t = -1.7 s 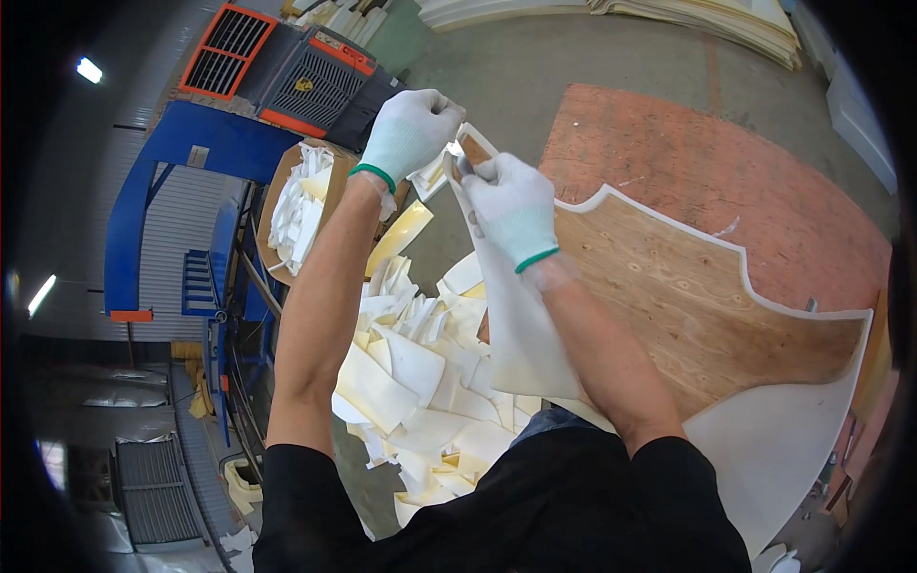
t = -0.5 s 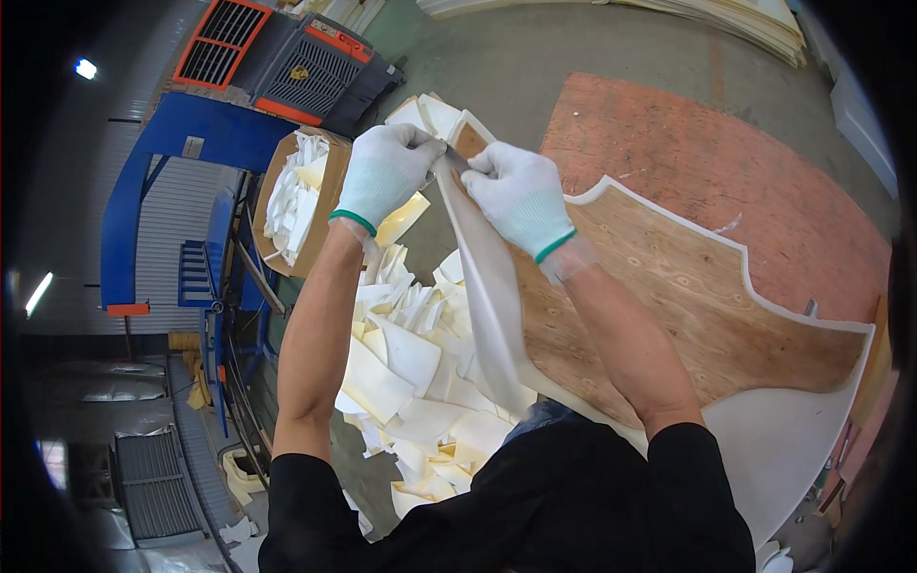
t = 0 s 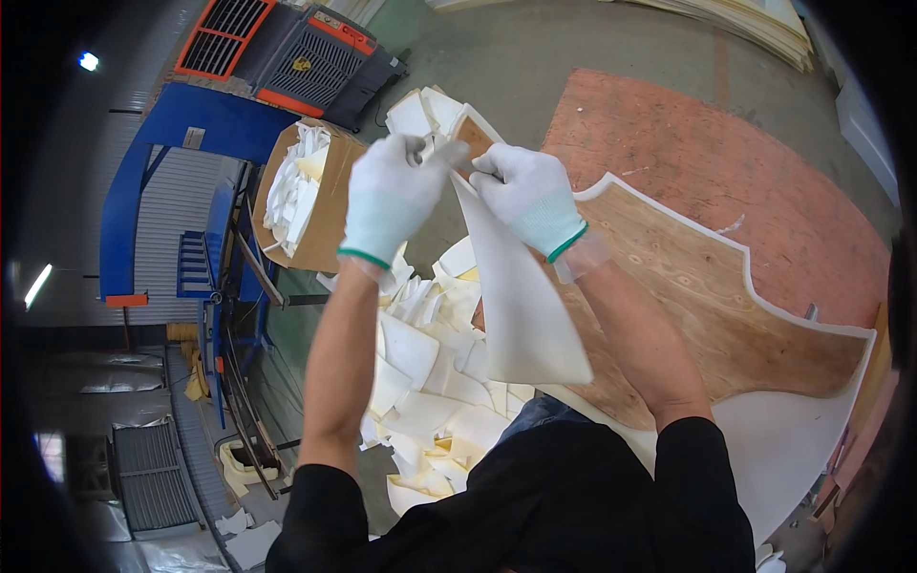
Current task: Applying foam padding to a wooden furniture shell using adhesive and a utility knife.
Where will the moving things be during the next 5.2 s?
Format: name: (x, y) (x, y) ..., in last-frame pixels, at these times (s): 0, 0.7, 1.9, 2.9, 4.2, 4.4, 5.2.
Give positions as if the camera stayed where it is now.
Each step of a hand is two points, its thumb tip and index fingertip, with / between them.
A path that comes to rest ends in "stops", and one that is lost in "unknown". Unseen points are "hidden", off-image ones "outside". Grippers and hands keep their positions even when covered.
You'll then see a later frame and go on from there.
flat metal knife: (466, 168) (458, 160) (460, 166) (469, 188) (497, 227) (501, 229) (517, 253)
white foam offcut: (523, 301) (479, 277) (505, 278) (491, 281) (487, 259) (481, 280) (492, 286)
left hand: (456, 152)/(428, 150) (428, 178)/(417, 177) (439, 171)/(429, 168) (437, 172)/(427, 160) (432, 176)/(422, 161) (425, 174)/(415, 159) (419, 173)/(411, 157)
right hand: (480, 171)/(482, 169) (473, 177)/(479, 172) (479, 182)/(484, 176) (494, 210)/(490, 200) (515, 242)/(514, 235) (516, 246)/(516, 240) (529, 271)/(531, 268)

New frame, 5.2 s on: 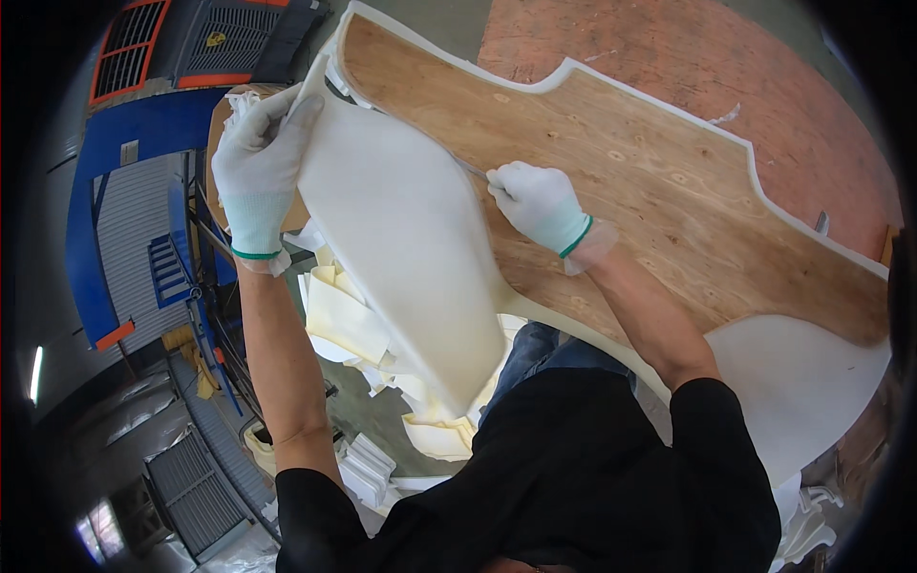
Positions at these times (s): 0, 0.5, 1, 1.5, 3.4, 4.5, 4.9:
curved plywood chair shell: (623, 193) (623, 193) (623, 193) (623, 193) (623, 193) (653, 306) (571, 379)
flat metal knife: (471, 168) (472, 180) (484, 199) (489, 222) (764, 450) (843, 444) (863, 441)
white foam offcut: (408, 236) (402, 240) (385, 244) (383, 248) (591, 253) stops
white foam padding sheet: (795, 387) (795, 387) (795, 387) (795, 387) (795, 387) (703, 469) (694, 481)
left hand: (314, 104)/(304, 90) (300, 108)/(292, 94) (297, 102)/(288, 91) (290, 106)/(279, 95) (383, 163)/(391, 148) (427, 158)/(462, 155) (416, 250)/(431, 244)
right hand: (491, 186)/(492, 182) (487, 196)/(490, 193) (495, 212)/(501, 213) (498, 233)/(503, 233) (732, 483)/(758, 464) (856, 389)/(852, 375) (838, 428)/(842, 413)

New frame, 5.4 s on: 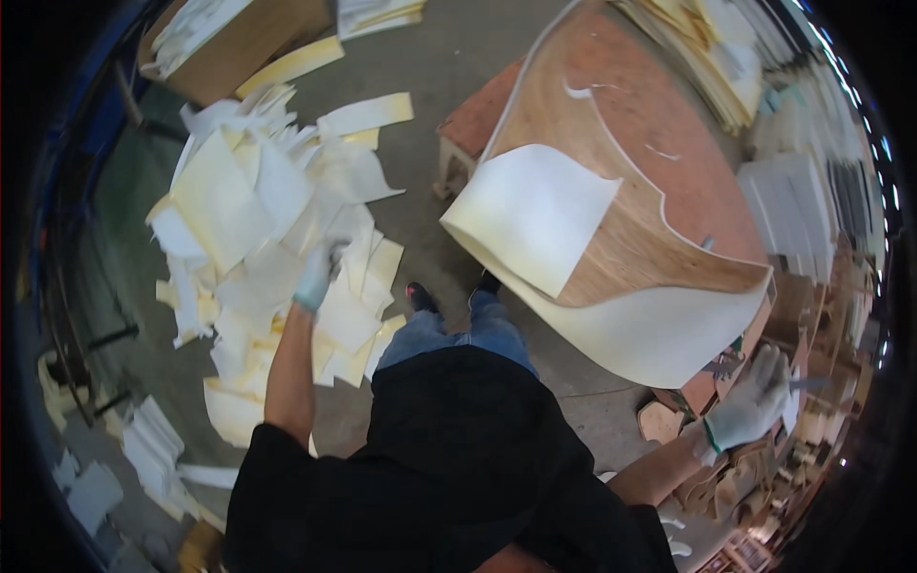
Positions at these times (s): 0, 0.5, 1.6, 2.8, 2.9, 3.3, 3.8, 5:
flat metal knife: (807, 384) (749, 277) (520, 169) (477, 185) (480, 181) (481, 198) (485, 209) (502, 237)
white foam offcut: (533, 212) (533, 212) (377, 154) (440, 164) (443, 159) (444, 166) (460, 145) (496, 119)
left hand: (340, 256)/(348, 245) (284, 238)/(255, 211) (357, 165)/(361, 154) (399, 128)/(397, 107) (404, 124)/(401, 105) (398, 125)/(399, 106) (395, 121)/(393, 106) (366, 99)/(383, 102)
right hand: (785, 384)/(785, 361) (728, 301)/(721, 285) (531, 185)/(529, 190) (483, 190)/(481, 188) (482, 189)/(481, 187) (486, 202)/(486, 198) (489, 216)/(490, 211) (512, 244)/(511, 240)

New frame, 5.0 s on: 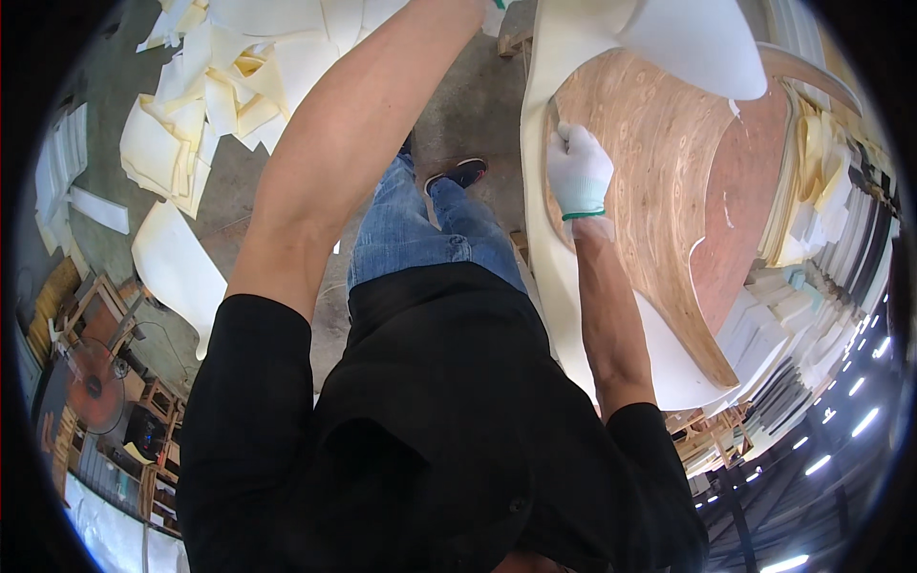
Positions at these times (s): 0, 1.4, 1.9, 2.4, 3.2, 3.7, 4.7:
curved plywood chair shell: (642, 179) (642, 179) (642, 179) (642, 179) (642, 179) (642, 179) (779, 107)
flat metal knife: (555, 117) (544, 173) (549, 188) (557, 224) (577, 256) (618, 423) (648, 324)
white foam offcut: (645, 32) (529, 39) (498, 38) (471, 38) outside (217, 47) hidden
white foam padding sheet: (673, 365) (673, 365) (673, 365) (673, 365) (673, 365) (673, 365) (658, 304)
right hand: (558, 133)/(559, 128) (549, 184)/(551, 182) (553, 197)/(554, 196) (564, 240)/(565, 236) (571, 294)/(597, 271) (598, 435)/(606, 425) (647, 333)/(650, 326)

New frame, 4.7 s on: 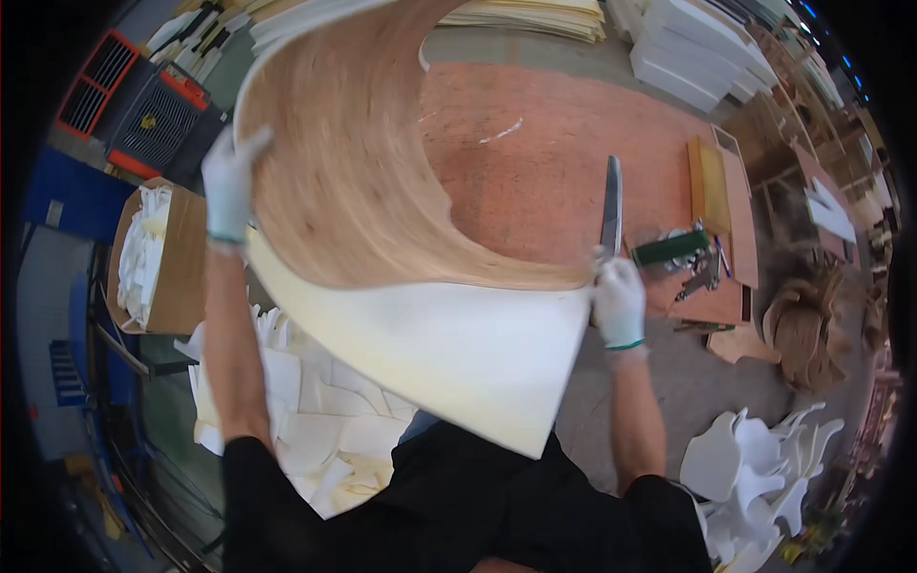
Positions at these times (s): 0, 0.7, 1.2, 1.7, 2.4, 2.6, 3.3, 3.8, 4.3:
curved plywood chair shell: (344, 172) (465, 102) (523, 96) stops
flat metal knife: (599, 262) (651, 354) (631, 260) (473, 58) (409, 66) (405, 66) (406, 70) (402, 70) (389, 84)
white foam padding sheet: (458, 351) (352, 282) (429, 203) (419, 211) (405, 201) (404, 197) (411, 193) (418, 198) (425, 196)
left hand: (267, 133)/(266, 123) (467, 53)/(472, 35) (492, 61)/(498, 1) (414, 66)/(400, 42) (396, 60)/(385, 53) stops
right hand: (608, 265)/(603, 259) (643, 362)/(643, 350) (624, 268)/(619, 261) (480, 89)/(474, 89) (406, 77)/(410, 77) (404, 77)/(407, 77) (404, 82)/(407, 84) (400, 80)/(406, 81) (390, 98)/(397, 91)

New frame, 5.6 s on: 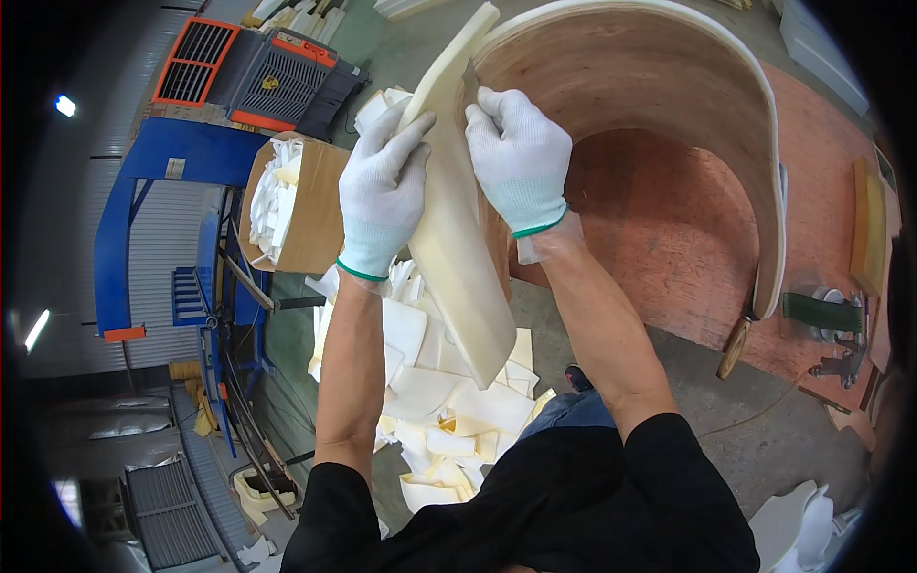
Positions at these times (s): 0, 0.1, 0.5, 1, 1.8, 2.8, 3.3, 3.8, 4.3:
flat metal knife: (471, 83) (469, 91) (467, 81) (465, 98) (467, 123) (468, 121) (472, 131) (470, 139) (476, 154)
white foam padding sheet: (458, 244) (456, 244) (460, 242) (455, 243) (448, 244) (431, 258) (429, 257) (428, 253) (435, 249)
left hand: (422, 150)/(430, 119) (422, 149)/(431, 118) (424, 148)/(433, 118) (419, 149)/(428, 118) (419, 145)/(430, 118) (375, 219)/(412, 163) (377, 217)/(415, 167) stops
right hand: (474, 109)/(484, 100) (475, 116)/(484, 107) (472, 110)/(479, 103) (473, 119)/(477, 108) (482, 151)/(480, 136) (481, 143)/(476, 128) (483, 159)/(482, 145) (483, 164)/(478, 151) (486, 177)/(483, 162)

